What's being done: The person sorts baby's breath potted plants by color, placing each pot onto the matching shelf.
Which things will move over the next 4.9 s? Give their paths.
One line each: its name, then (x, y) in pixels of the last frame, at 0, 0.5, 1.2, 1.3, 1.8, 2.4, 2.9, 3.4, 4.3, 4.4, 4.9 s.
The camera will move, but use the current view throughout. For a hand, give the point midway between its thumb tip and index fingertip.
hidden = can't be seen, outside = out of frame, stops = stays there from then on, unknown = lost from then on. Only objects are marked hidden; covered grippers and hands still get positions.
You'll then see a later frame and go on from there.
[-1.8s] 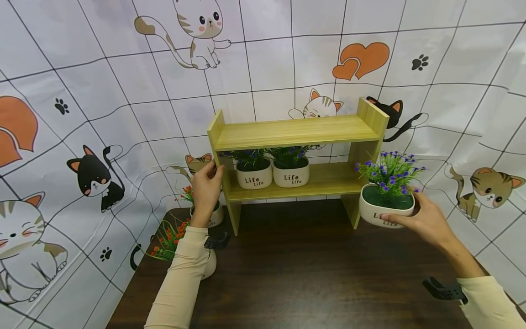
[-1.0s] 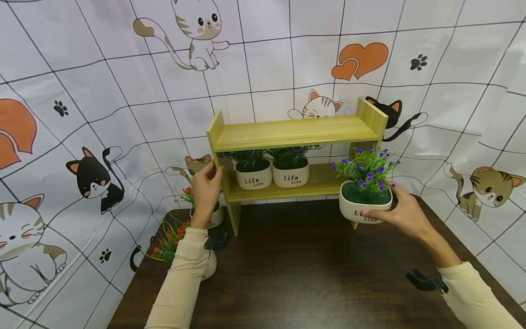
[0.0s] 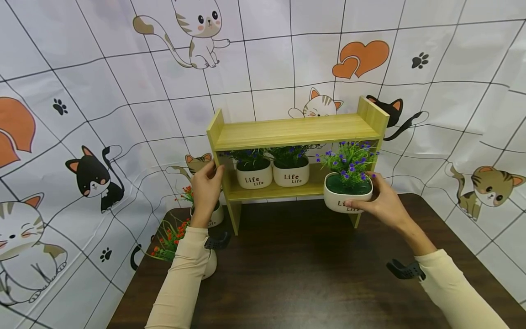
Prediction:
purple baby's breath in white pot: (348, 185) (342, 179) (337, 172) (336, 171) (333, 168) (332, 166) stops
right hand: (350, 186) (344, 180) (341, 172) (341, 172) (337, 167) (333, 162) (333, 159) (337, 158) (357, 165) (366, 164) (365, 166)

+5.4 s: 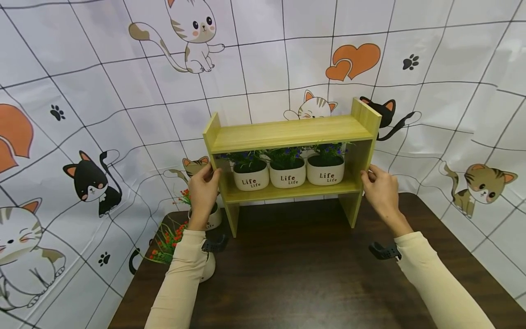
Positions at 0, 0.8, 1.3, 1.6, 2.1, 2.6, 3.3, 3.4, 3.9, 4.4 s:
orange baby's breath in white pot: (173, 251) (173, 251) (173, 251) (173, 251) (173, 251) (173, 251) (193, 253) stops
left hand: (216, 165) (184, 183) (152, 199) (140, 212) (140, 232) (159, 253) (186, 262) stops

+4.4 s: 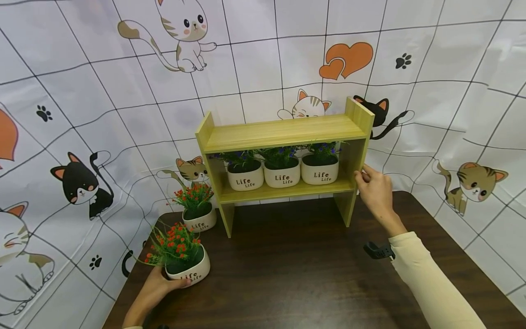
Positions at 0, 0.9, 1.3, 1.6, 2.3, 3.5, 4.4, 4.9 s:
orange baby's breath in white pot: (183, 258) (187, 243) (195, 234) (202, 225) (221, 205) (235, 167) (249, 131) (247, 111)
left hand: (182, 265) (185, 250) (192, 239) (200, 233) (217, 214) (232, 180) (246, 143) (242, 120)

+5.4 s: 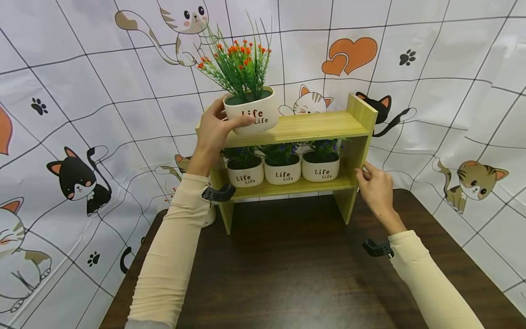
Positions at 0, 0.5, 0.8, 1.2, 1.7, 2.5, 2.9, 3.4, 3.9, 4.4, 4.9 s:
left hand: (240, 105) (238, 107) (239, 110) (242, 114) (244, 113) (234, 100) (216, 93) (187, 102) (161, 116) (154, 141) (158, 162)

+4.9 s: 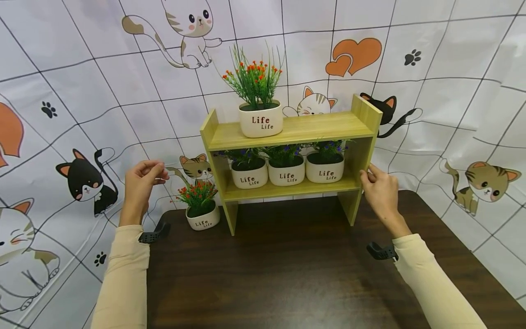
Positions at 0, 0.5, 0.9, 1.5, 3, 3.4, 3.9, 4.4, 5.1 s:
orange baby's breath in white pot: (201, 209) (201, 209) (201, 209) (201, 209) (200, 209) (201, 210) (196, 213) (189, 215) hidden
left hand: (163, 164) (169, 188) (177, 204) (185, 212) (197, 218) (197, 217) (195, 217) (192, 213) (183, 205)

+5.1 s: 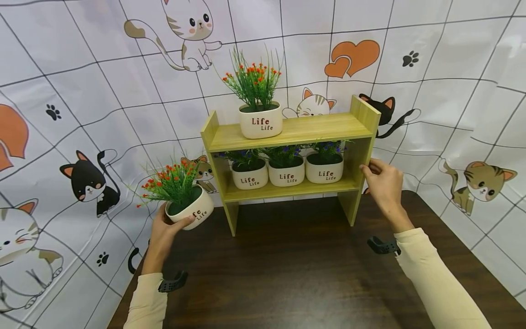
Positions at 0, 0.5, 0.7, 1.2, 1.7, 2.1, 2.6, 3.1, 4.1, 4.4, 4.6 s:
orange baby's breath in white pot: (185, 198) (184, 195) (187, 191) (199, 182) (216, 173) (230, 165) (246, 155) (262, 142) (295, 110) (305, 103) (312, 100)
left hand: (184, 206) (184, 204) (186, 200) (196, 192) (213, 183) (225, 176) (239, 165) (254, 156) (283, 121) (292, 113) (299, 110)

